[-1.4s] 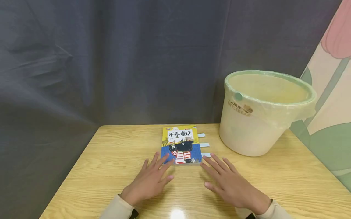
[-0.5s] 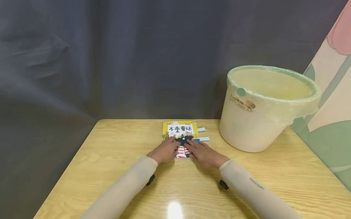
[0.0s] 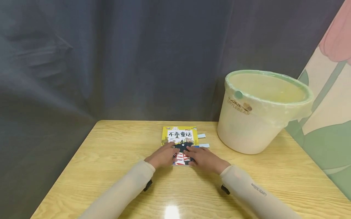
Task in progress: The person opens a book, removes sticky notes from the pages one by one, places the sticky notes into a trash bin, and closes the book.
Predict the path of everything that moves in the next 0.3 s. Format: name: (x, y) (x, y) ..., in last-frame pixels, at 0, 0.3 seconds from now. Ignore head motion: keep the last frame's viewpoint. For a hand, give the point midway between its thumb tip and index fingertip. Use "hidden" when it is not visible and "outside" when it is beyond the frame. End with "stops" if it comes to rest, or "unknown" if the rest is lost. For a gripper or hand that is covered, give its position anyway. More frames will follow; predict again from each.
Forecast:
children's picture book: (180, 145) (181, 154)
light blue sticky tab: (201, 136) (204, 144)
light blue sticky tab: (204, 145) (207, 154)
left hand: (182, 155) (183, 165)
right hand: (191, 157) (192, 167)

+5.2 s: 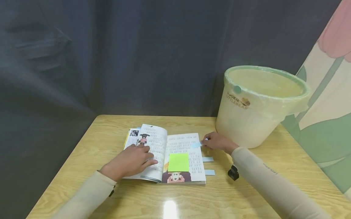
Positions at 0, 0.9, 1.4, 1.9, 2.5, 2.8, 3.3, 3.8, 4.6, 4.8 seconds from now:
green square sticky note: (179, 162) (179, 162) (180, 162) (174, 161) (175, 157) (176, 154) (184, 153) (191, 153) (206, 146) (211, 133)
left hand: (158, 162) (170, 165) (175, 164) stops
right hand: (206, 144) (201, 146) (183, 166) (175, 161) (179, 155) (182, 151) (191, 145) (201, 145) (215, 141) (220, 131)

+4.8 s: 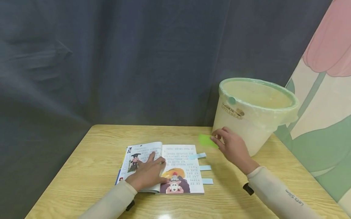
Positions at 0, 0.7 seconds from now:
green square sticky note: (208, 141) (218, 108)
right hand: (216, 139) (234, 109)

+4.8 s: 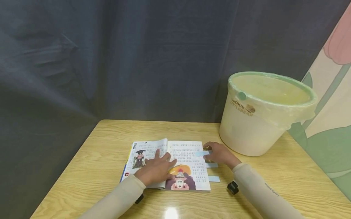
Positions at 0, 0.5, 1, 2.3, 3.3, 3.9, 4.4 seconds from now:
light blue sticky tab: (202, 153) (203, 151) (199, 153) (200, 172) (203, 192) (201, 178) (217, 133)
right hand: (208, 153) (209, 151) (202, 156) (203, 172) (211, 192) (208, 177) (220, 130)

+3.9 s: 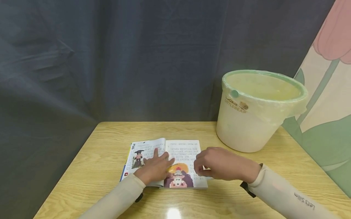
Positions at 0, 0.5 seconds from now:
light blue sticky tab: (196, 174) (211, 130)
right hand: (204, 173) (214, 127)

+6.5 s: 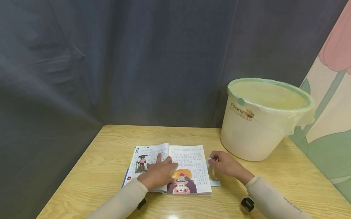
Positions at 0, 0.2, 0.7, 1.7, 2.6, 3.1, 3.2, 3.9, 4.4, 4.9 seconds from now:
light blue sticky tab: (210, 162) (209, 161) (208, 159) (197, 152) (175, 150) (182, 149) (184, 149) (198, 152) (203, 163) (202, 169)
green square sticky note: hidden hidden hidden hidden hidden (177, 167) (178, 167) (183, 166) (185, 168) (185, 168)
left hand: (181, 174) (181, 174) (181, 174) (179, 156) (177, 149) (159, 141) (158, 141) (163, 157) (171, 166) (172, 173)
right hand: (213, 163) (213, 162) (213, 157) (199, 149) (178, 147) (186, 148) (188, 148) (203, 150) (208, 162) (208, 169)

